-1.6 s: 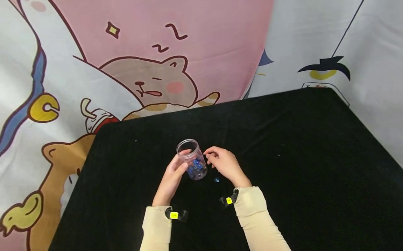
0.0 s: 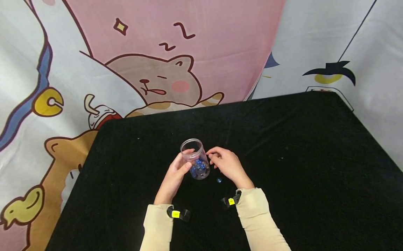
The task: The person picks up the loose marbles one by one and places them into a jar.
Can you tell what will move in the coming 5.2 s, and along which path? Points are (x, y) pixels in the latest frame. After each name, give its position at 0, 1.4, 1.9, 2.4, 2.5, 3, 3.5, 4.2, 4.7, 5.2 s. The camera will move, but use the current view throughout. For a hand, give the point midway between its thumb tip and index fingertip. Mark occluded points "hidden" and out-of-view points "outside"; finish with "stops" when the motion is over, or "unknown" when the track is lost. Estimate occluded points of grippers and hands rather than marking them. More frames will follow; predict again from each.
blue glass marble: (219, 180) (219, 180) (219, 180) (219, 180) (219, 180) (219, 180) (219, 180) (219, 180) (215, 178) (211, 175)
right hand: (213, 155) (215, 155) (213, 156) (214, 156) (214, 156) (214, 156) (214, 156) (221, 157) (215, 177) (212, 178)

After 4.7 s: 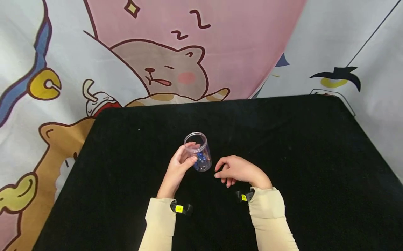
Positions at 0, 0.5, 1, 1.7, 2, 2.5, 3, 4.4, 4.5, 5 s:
blue glass marble: (219, 174) (215, 172) (217, 163) (218, 147) (217, 144) (212, 142) (209, 141) hidden hidden hidden
right hand: (221, 174) (218, 174) (220, 164) (222, 150) (220, 145) (216, 143) (213, 143) (211, 143) stops

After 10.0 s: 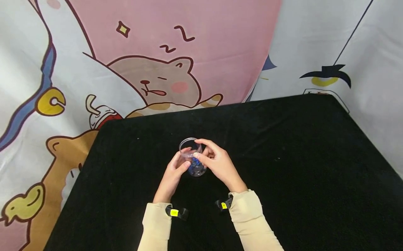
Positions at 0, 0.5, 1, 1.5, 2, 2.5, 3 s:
right hand: (201, 148) (200, 147) (208, 144) (220, 141) (224, 142) (230, 140) (232, 139)

